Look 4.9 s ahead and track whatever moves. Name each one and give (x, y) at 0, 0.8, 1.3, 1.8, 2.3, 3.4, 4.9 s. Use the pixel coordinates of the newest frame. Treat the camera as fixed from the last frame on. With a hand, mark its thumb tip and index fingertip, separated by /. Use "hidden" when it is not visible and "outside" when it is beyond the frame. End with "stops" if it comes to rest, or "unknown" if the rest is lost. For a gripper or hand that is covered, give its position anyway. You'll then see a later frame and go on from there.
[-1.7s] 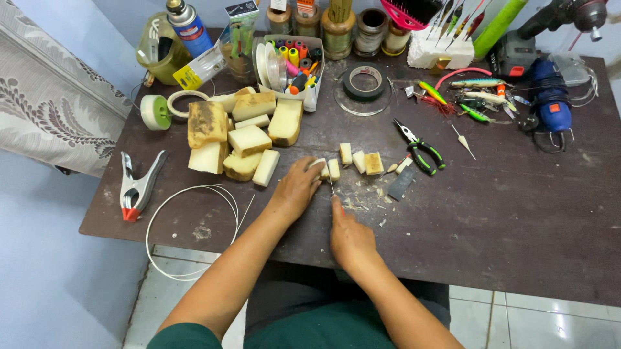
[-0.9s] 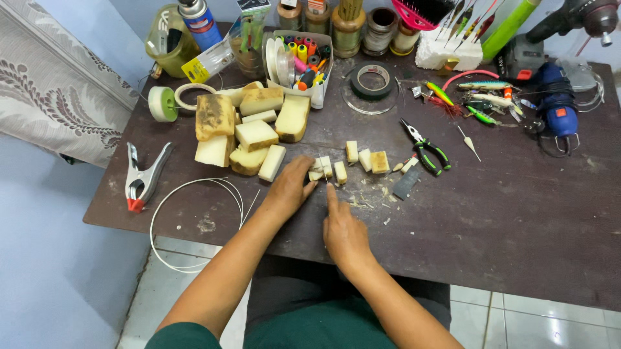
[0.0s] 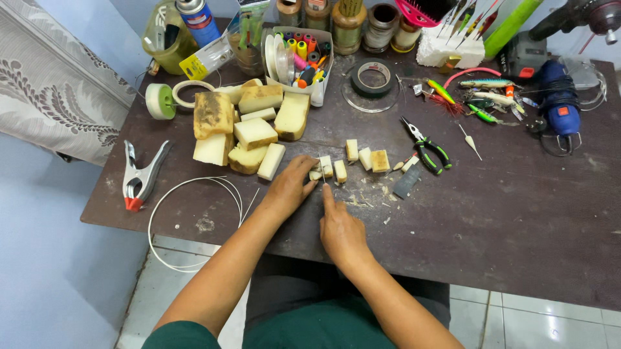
red utility knife: (325, 182) (323, 181) (330, 195) (360, 197) (369, 183) (370, 171) (449, 190)
small cream foam block: (317, 169) (316, 169) (307, 163) (306, 157) (337, 183) (352, 170) hidden
bunch of small foam pieces: (353, 158) (353, 158) (353, 158) (353, 158) (353, 158) (353, 155) (355, 140)
left hand: (314, 183)/(319, 163) (314, 183)/(318, 163) (308, 175)/(304, 153) (293, 164)/(300, 159) (326, 189)/(331, 183) (342, 181)/(342, 151) (343, 161)/(342, 135)
right hand: (328, 217)/(326, 187) (330, 211)/(325, 185) (337, 226)/(333, 197) (355, 217)/(355, 197) (356, 185)/(350, 193) (349, 184)/(362, 178) (353, 141)/(361, 125)

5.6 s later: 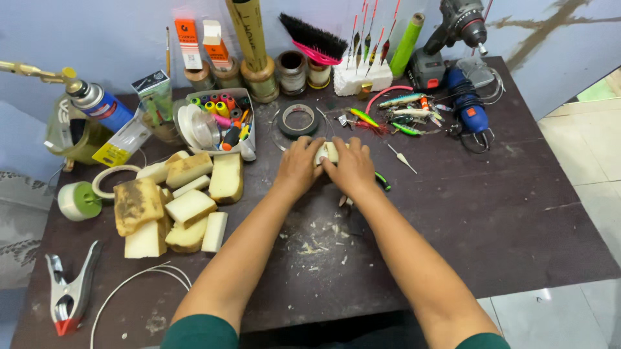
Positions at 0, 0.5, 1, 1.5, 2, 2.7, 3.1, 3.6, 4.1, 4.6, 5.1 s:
red utility knife: (386, 220) (386, 220) (386, 220) (386, 220) (376, 227) (378, 223) stops
bunch of small foam pieces: (327, 153) (360, 124) (360, 131) (353, 164) stops
small brown-topped foam piece: (319, 204) (319, 204) (319, 204) (319, 204) (319, 204) (379, 143) (426, 129) (387, 146) (309, 213) (304, 221) (302, 221)
rectangular cream foam block: (214, 232) (214, 232) (214, 232) (214, 232) (259, 219) (296, 225) (296, 225) (297, 222) (300, 224) (294, 225) (293, 225)
left hand: (322, 164)/(323, 141) (356, 139)/(356, 121) (351, 165)/(343, 128) (250, 241)/(229, 224) (266, 232)/(249, 211) (309, 241)/(292, 213) (309, 242)/(293, 213) (299, 240)/(282, 208) (296, 238)/(285, 201) (295, 234)/(295, 213) (292, 235)/(289, 208)
right hand: (324, 162)/(334, 142) (356, 138)/(367, 123) (369, 127)/(384, 109) (297, 217)/(299, 206) (384, 240)/(390, 227) (375, 156)/(384, 123) (429, 127)/(419, 127) (389, 151)/(388, 145) (323, 224)/(313, 210) (315, 228)/(305, 209) (311, 229)/(301, 213)

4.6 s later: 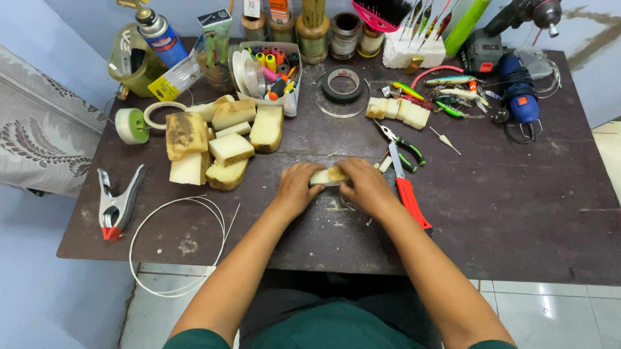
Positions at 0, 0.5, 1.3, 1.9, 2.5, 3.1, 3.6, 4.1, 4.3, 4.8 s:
red utility knife: (405, 188) (405, 188) (412, 183) (417, 180) (343, 188) (328, 184) (327, 183) (328, 184) (329, 187) (330, 195)
small brown-topped foam piece: (336, 174) (334, 173) (362, 148) stops
rectangular cream foam block: (323, 178) (323, 179) (312, 155) (324, 165) (324, 174) stops
left hand: (321, 189)/(325, 169) (319, 190)/(320, 163) (297, 158)/(321, 166) (323, 178)/(313, 161) (317, 188)/(314, 162) (316, 184)/(320, 166) stops
right hand: (343, 184)/(337, 163) (339, 184)/(332, 167) (364, 162)/(370, 151) (412, 193)/(418, 185) (346, 214)/(345, 183) (332, 214)/(328, 184) (333, 215)/(327, 186) (336, 215)/(330, 186) (336, 216)/(331, 190) (335, 217)/(333, 196)

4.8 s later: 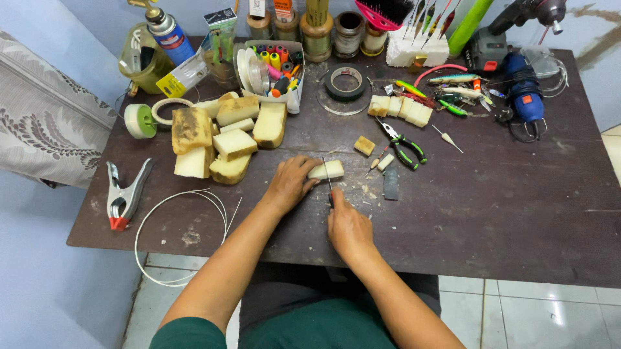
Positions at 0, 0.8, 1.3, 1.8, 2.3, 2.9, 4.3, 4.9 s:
red utility knife: (331, 192) (343, 197) (329, 182) stops
right hand: (335, 213)/(334, 193) (344, 201)/(336, 193) (334, 215)/(329, 186) (333, 215)/(329, 186) (334, 215)/(329, 186) (335, 213)/(329, 186) (338, 208)/(327, 183) (337, 206)/(327, 185)

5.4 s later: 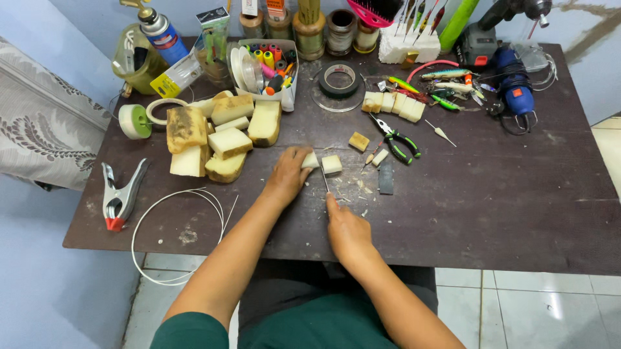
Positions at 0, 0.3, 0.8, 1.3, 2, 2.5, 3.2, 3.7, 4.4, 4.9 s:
red utility knife: (328, 191) (335, 190) (325, 195) (323, 195) (324, 193) (307, 184) (305, 183) (307, 181) (318, 180) (313, 171)
rectangular cream foam block: (310, 161) (301, 161) (296, 170) (297, 169) (299, 170) (300, 170) (299, 169) (297, 169) (303, 158) (303, 157)
left hand: (309, 169)/(312, 150) (305, 173)/(297, 153) (307, 172)/(287, 175) (299, 187)/(291, 159) (299, 186)/(293, 156) (298, 183)/(296, 162) (297, 183)/(296, 162) (295, 184)/(295, 157) (301, 172)/(298, 147) (303, 173)/(294, 145)
right hand: (338, 219)/(331, 196) (340, 219)/(335, 191) (330, 219)/(326, 190) (328, 218)/(323, 191) (328, 215)/(324, 187) (312, 217)/(305, 188) (312, 216)/(305, 187) (313, 214)/(308, 184) (323, 208)/(318, 177) (318, 203)/(313, 174)

